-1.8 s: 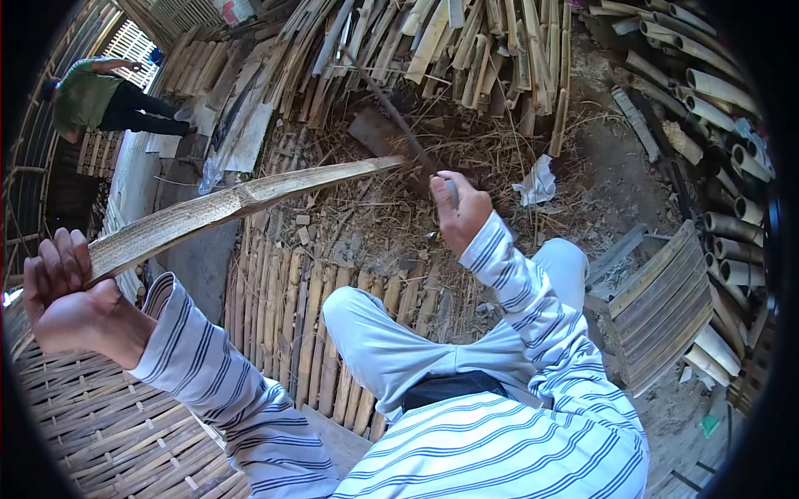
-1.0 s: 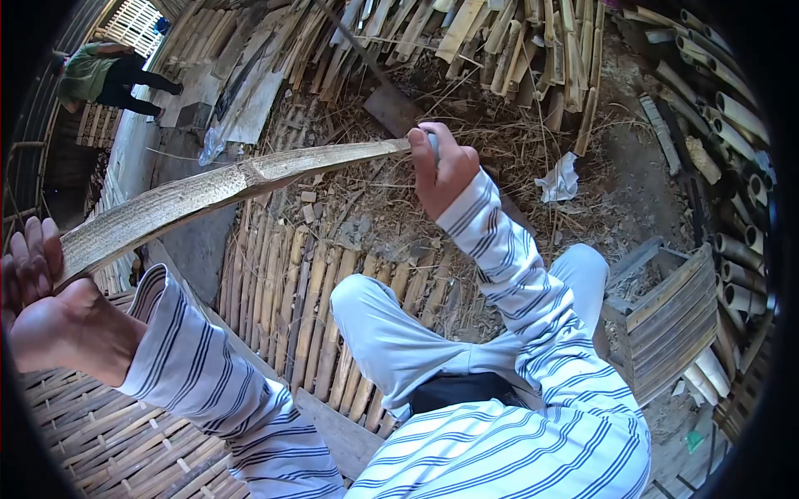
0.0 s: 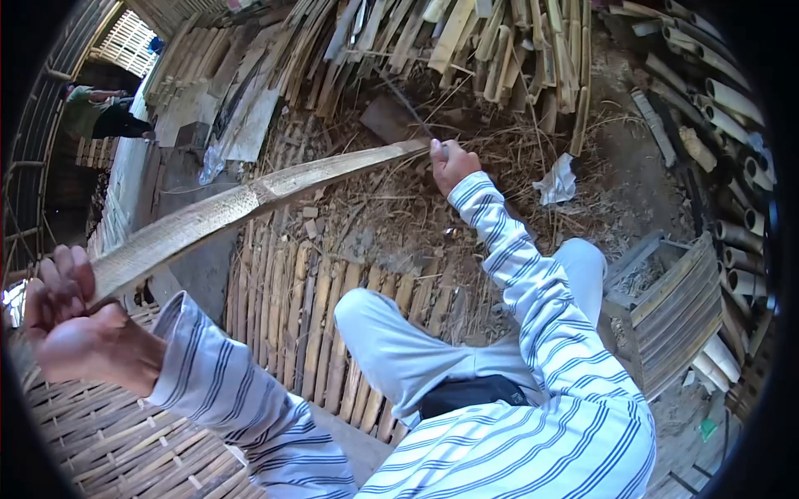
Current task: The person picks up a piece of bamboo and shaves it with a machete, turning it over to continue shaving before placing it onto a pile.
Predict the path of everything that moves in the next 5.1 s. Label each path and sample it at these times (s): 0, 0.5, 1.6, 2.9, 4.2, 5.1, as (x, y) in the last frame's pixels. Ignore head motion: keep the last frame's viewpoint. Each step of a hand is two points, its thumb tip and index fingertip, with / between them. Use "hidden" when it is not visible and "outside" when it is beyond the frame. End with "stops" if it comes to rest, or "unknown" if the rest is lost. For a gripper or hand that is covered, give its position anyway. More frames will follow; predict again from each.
machete with a pale handle: (409, 109) (460, 117) (505, 128) (434, 108) (417, 125) (438, 96)
pale split bamboo strip: (250, 197) (302, 154) (256, 193) (259, 196) (244, 174) (281, 219)
right hand: (435, 143)/(444, 154) (486, 165)/(485, 176) (521, 179)/(515, 193) (459, 146)/(466, 156) (444, 159)/(450, 171) (466, 148)/(469, 158)

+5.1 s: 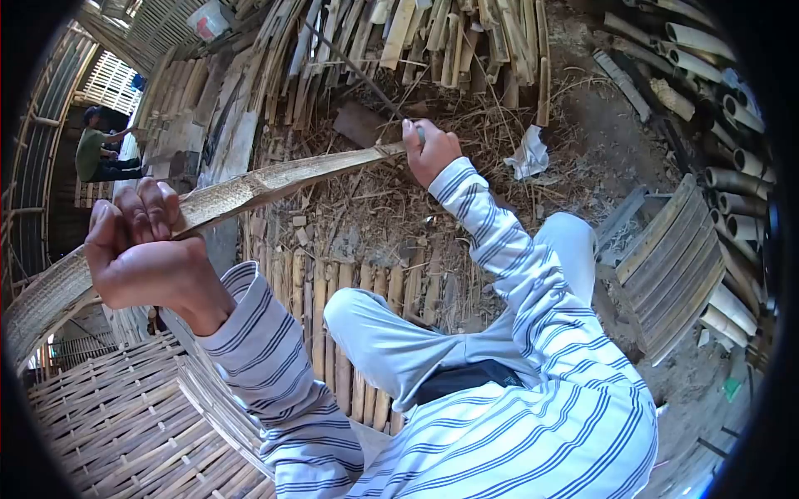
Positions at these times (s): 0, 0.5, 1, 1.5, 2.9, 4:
machete with a pale handle: (375, 90) (342, 113) (384, 82) (391, 109) (388, 118) (432, 177)
pale split bamboo strip: (218, 201) (217, 206) (231, 194) (239, 214) (231, 223) (224, 251)
left hand: (105, 211)/(121, 245) (110, 210)/(121, 243) (106, 212)/(122, 241) (96, 236)/(116, 268) (101, 253)/(121, 285) (109, 280)/(129, 310)
right hand: (407, 131)/(416, 140) (375, 154)/(384, 159) (418, 127)/(423, 141) (426, 160)/(430, 168) (423, 173)/(425, 175) (443, 193)/(451, 200)

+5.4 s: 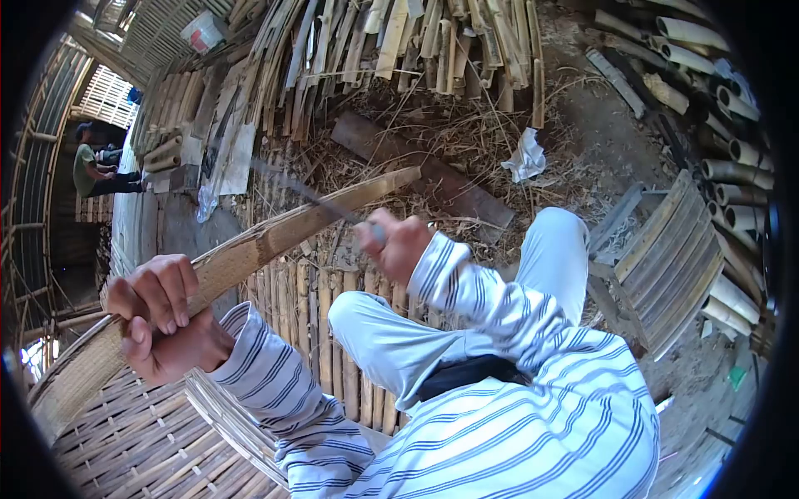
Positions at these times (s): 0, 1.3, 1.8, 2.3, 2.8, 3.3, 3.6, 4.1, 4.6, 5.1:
machete with a pale handle: (322, 202) (396, 170) (405, 166) (439, 175) (321, 177) (382, 189) (432, 190) (437, 193) (439, 184) (424, 175)
pale split bamboo strip: (231, 261) (267, 265) (264, 266) (215, 241) (213, 226) (236, 233) (209, 241) (172, 277) (172, 453) (189, 449)
left hand: (137, 323)/(144, 326) (164, 365)/(161, 355) (170, 366)/(165, 354) (88, 263)/(121, 280) (83, 256)/(104, 235) (85, 288)/(122, 283) (88, 277)/(121, 281) (162, 282)/(135, 268) (164, 470)/(146, 476) (224, 463)/(199, 461)
right hand: (365, 229)/(375, 228) (421, 195)/(429, 199) (426, 194)/(433, 200) (448, 196)/(455, 206) (367, 212)/(375, 214) (407, 208)/(414, 212) (445, 209)/(454, 213) (451, 207)/(463, 211) (451, 196)/(471, 199) (438, 191)/(458, 189)

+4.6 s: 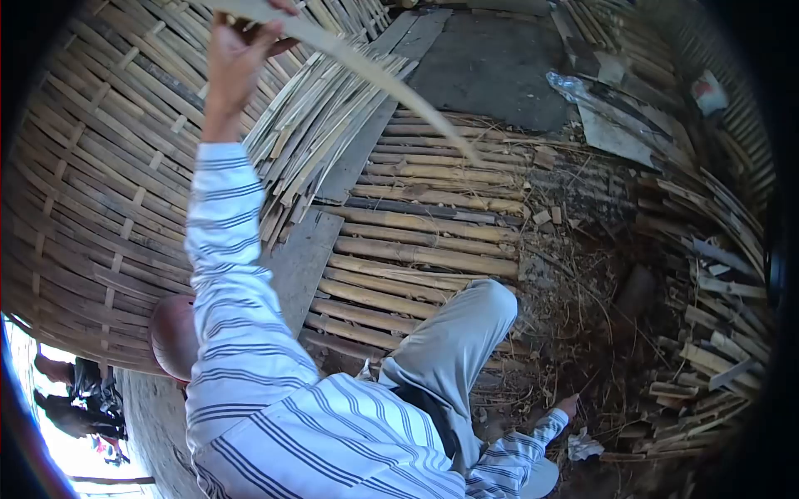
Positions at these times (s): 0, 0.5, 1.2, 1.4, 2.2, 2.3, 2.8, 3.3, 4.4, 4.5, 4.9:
machete with a pale handle: (587, 378) (598, 366) hidden hidden (640, 360) (652, 384) (623, 491) outside (628, 483) stops
pale split bamboo strip: (327, 44) (302, 55) (260, 90) (257, 72) hidden hidden hidden hidden hidden hidden hidden
grey-brown split bamboo strip: hidden hidden hidden hidden (732, 372) (732, 372) (732, 372) (734, 379) (704, 400) (704, 400) (702, 421)
left hand: (285, 24)/outside (285, 108)/(284, 70) (255, 119)/(250, 91) (262, 78)/(258, 55) (435, 183)/(426, 190) (505, 191)/(502, 189) (705, 373)/(702, 360) (717, 378)/(714, 386) (657, 359)/(649, 346) (657, 395)/(648, 381) (625, 432)/(631, 415)
right hand: (577, 391)/(567, 402) (585, 381)/(578, 393) (541, 289)/(547, 303) (544, 297)/(548, 310) (611, 396)/(591, 401) (622, 416)/(603, 415) (611, 494)/(606, 479) outside/(596, 496) (612, 494)/(607, 480) (616, 490)/(608, 475) (617, 484)/(610, 472)

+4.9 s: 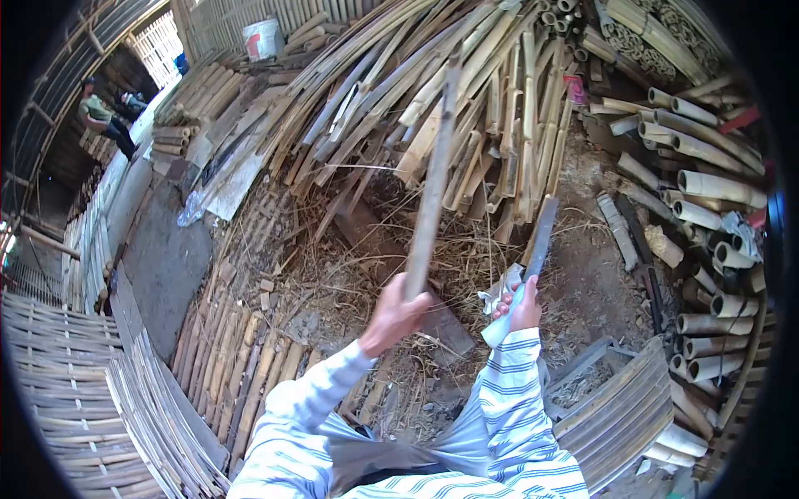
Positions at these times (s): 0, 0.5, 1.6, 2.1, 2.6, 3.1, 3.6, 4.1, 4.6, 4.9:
machete with a pale handle: (538, 249) (520, 242) (484, 256) (488, 261) (474, 260) (450, 282) (440, 270) (366, 248) (388, 279) (398, 289)
grey-brown split bamboo strip: (439, 162) (367, 170) (223, 328) (204, 309) (195, 281) (180, 307) (199, 303) (211, 295) (207, 301) (198, 293)
left hand: (429, 297)/(419, 279) (273, 393)/(279, 381) (90, 403)/(82, 375) (37, 368)/(28, 335) unknown
right hand: (537, 276)/(516, 287) (518, 262)/(501, 277) (456, 281)/(459, 294) (455, 286)/(460, 295) (451, 301)/(457, 316) (429, 330)/(446, 336) (435, 312)/(449, 316) (390, 311)/(395, 308) (400, 309)/(407, 314) (404, 312)/(412, 318)

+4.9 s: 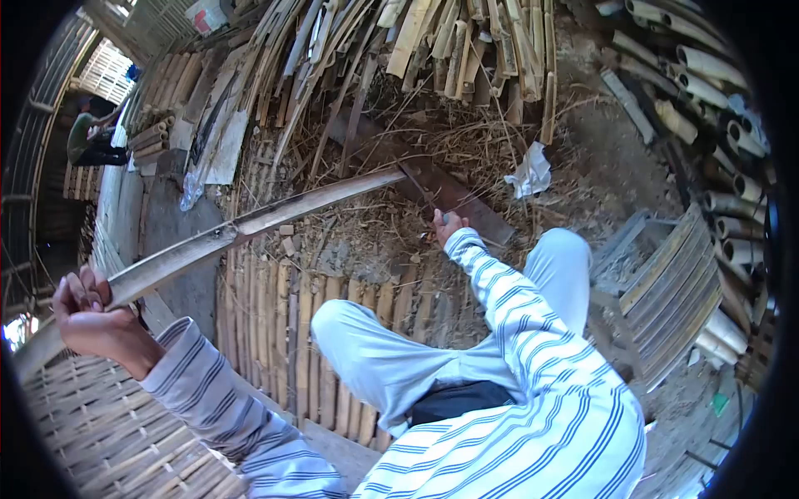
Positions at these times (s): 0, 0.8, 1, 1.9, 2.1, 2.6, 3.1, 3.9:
machete with a pale handle: (422, 190) (400, 150) (421, 190) (380, 172) (342, 173) (355, 171) (364, 172) (421, 178)
grey-brown split bamboo strip: (210, 242) (217, 241) (214, 247) (226, 256) (234, 251) (234, 241) stops
left hand: (65, 274)/(75, 307) (61, 276)/(72, 310) (65, 275)/(72, 308) (56, 301)/(67, 315) (55, 295)/(69, 326) (59, 289)/(69, 324) (56, 289)/(67, 311) (64, 289)/(71, 317)
right hand: (434, 212)/(443, 218) (426, 192)/(437, 202) (434, 209)/(445, 222) (412, 206)/(426, 217) (390, 216)/(405, 225) (395, 216)/(407, 223) (408, 212)/(419, 222) (433, 193)/(443, 204)

